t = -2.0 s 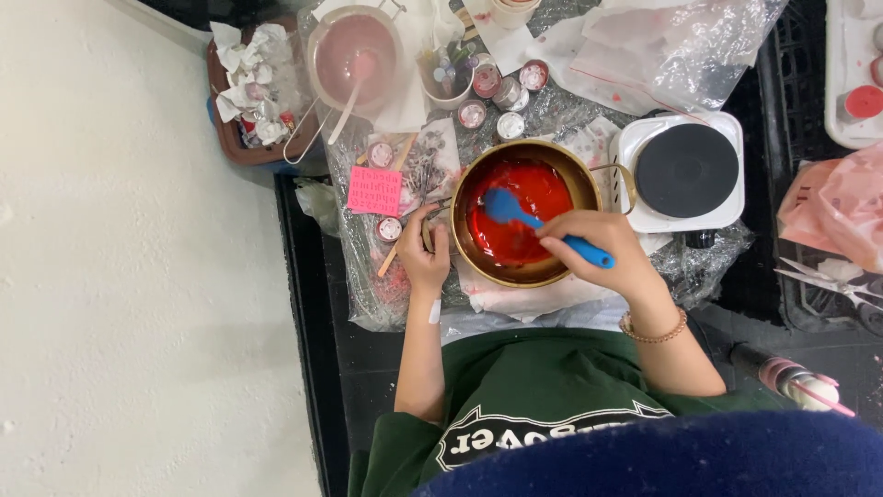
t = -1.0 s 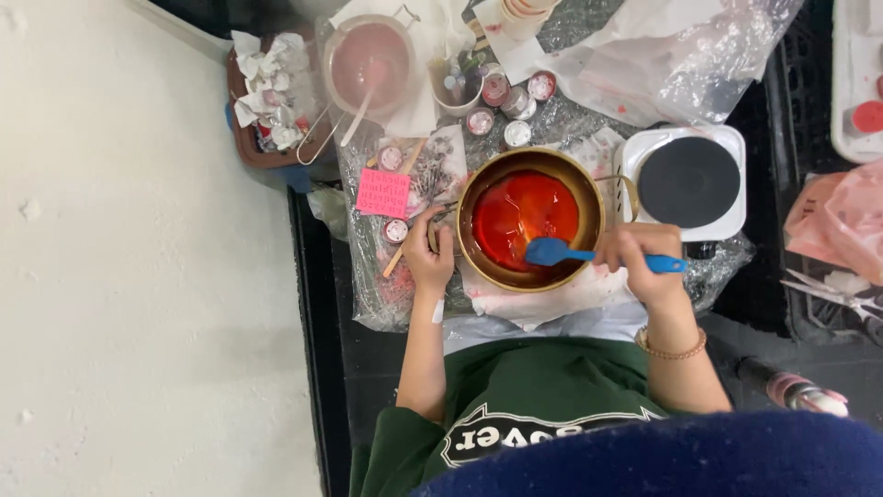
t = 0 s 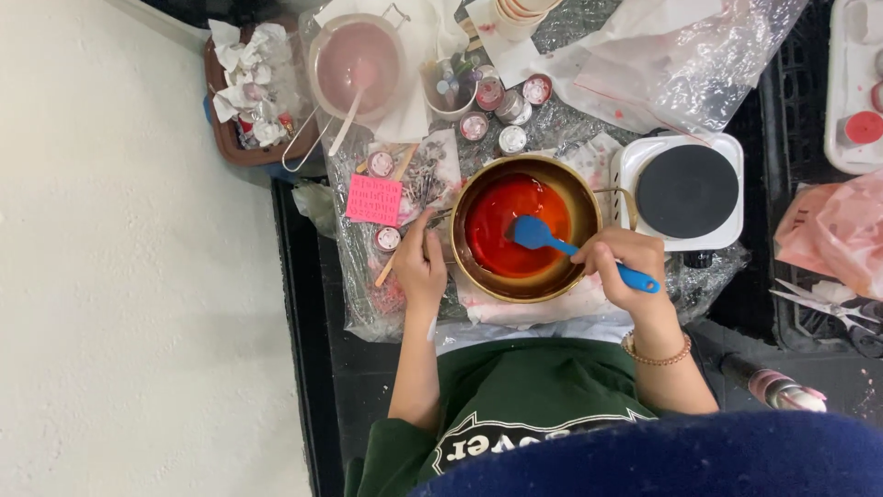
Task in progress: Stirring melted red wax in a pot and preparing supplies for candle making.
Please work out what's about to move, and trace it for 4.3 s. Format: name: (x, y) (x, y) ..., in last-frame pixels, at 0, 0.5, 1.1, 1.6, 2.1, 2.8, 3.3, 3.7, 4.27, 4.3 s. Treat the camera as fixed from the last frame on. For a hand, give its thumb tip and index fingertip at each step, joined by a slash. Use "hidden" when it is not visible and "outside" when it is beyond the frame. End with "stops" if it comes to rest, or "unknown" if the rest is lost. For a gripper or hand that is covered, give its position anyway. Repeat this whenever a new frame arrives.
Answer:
blue silicone spatula: (579, 253) (575, 254) (575, 256) (575, 254) (574, 253) (576, 252) (577, 253) (575, 253) (560, 268) (569, 270)
left hand: (428, 233)/(427, 212) (482, 171)/(483, 148) (482, 171)/(503, 153) (477, 163)/(486, 156) (497, 161)/(506, 151) (494, 162)/(497, 155) (500, 183)/(496, 178) (496, 200)/(493, 191) (485, 197)/(484, 189) (480, 195)/(480, 186)
right hand: (599, 243)/(588, 260) (590, 247)/(586, 267) (589, 249)/(586, 272) (589, 248)/(586, 269) (588, 248)/(584, 268) (589, 247)/(587, 267) (589, 247)/(585, 266) (585, 249)/(576, 256) (576, 260)/(571, 271) (584, 257)/(575, 274)

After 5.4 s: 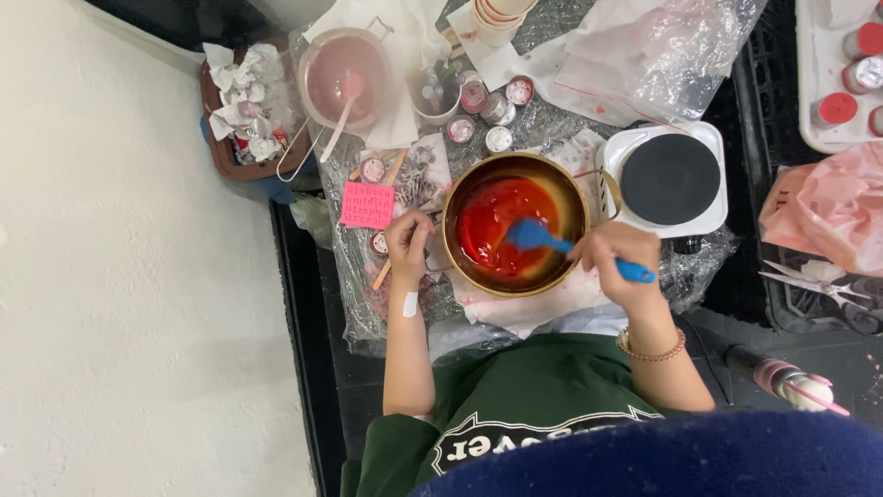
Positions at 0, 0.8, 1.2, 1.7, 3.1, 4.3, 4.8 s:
blue silicone spatula: (574, 251) (564, 239) (542, 255) (554, 257) (541, 254) (549, 258) (558, 258)
right hand: (592, 237)/(586, 260) (568, 240)/(564, 245) (542, 260)/(544, 265) (567, 244)/(561, 263) (542, 257)/(542, 260) (550, 252)/(557, 269) (572, 241)/(570, 265)

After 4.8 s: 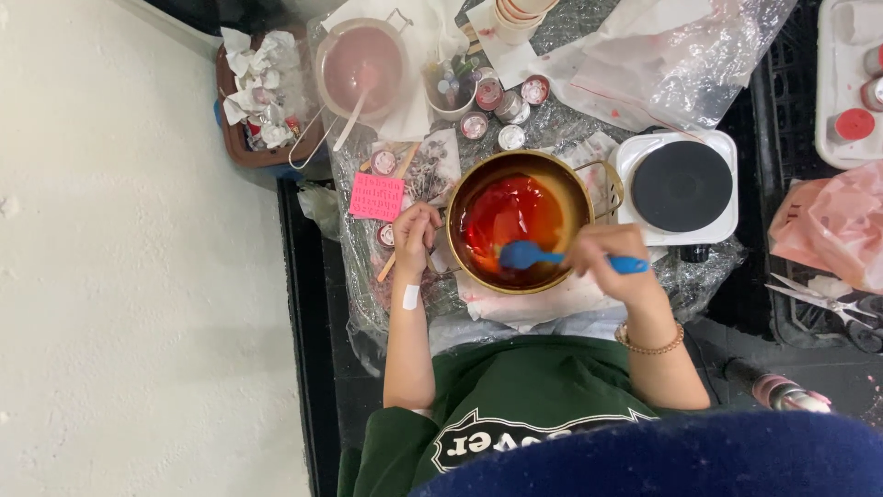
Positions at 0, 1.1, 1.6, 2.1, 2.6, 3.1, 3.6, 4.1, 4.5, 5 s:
blue silicone spatula: (567, 260) (546, 260) (569, 239) (555, 251) (602, 246) (585, 256) (574, 271) (568, 226) (532, 249) (539, 239)
right hand: (582, 243)/(578, 267) (547, 273)/(553, 272) (580, 231)/(573, 248) (556, 257)/(557, 259) (620, 232)/(611, 260) (595, 242)/(588, 265) (583, 255)/(583, 285) (573, 224)/(565, 236) (527, 267)/(531, 266) (532, 263)/(540, 257)

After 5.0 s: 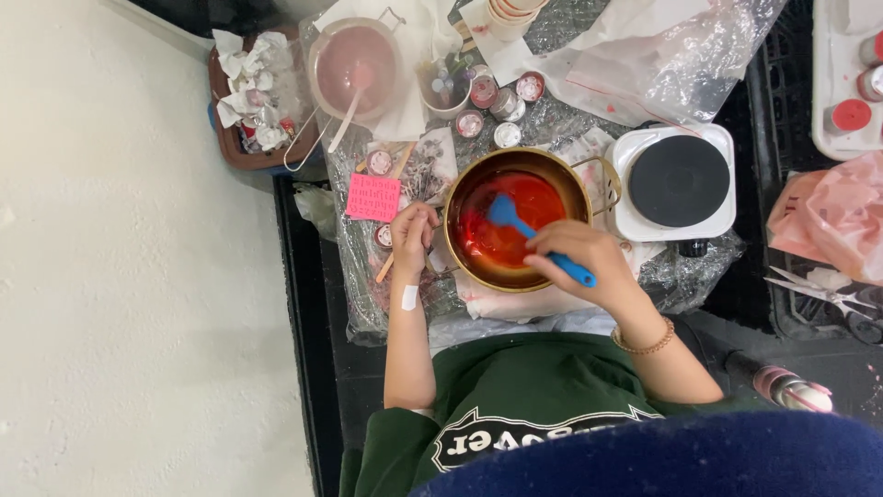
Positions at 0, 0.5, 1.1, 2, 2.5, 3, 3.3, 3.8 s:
blue silicone spatula: (537, 237) (553, 238) (535, 253) (565, 241) (571, 264) (540, 243) (543, 262) (529, 237)
left hand: (423, 212)/(435, 223) (423, 211)/(435, 224) (425, 210)/(437, 223) (413, 229)/(435, 224) (413, 232)/(431, 224) (420, 223)/(432, 225) stops
right hand: (530, 262)/(538, 256) (548, 249)/(554, 248) (531, 264)/(538, 268) (563, 253)/(566, 255) (584, 259)/(581, 282) (539, 259)/(543, 261) (540, 266)/(543, 271) (557, 275)/(524, 246)

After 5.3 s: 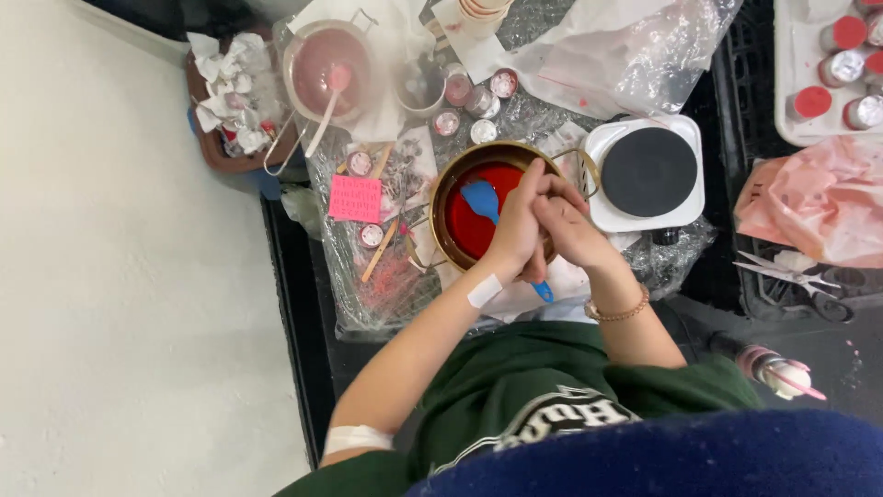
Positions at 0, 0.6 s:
left hand: (533, 163)/(575, 207) (449, 222)/(451, 212)
right hand: (542, 206)/(539, 258) (549, 296)/(521, 278)

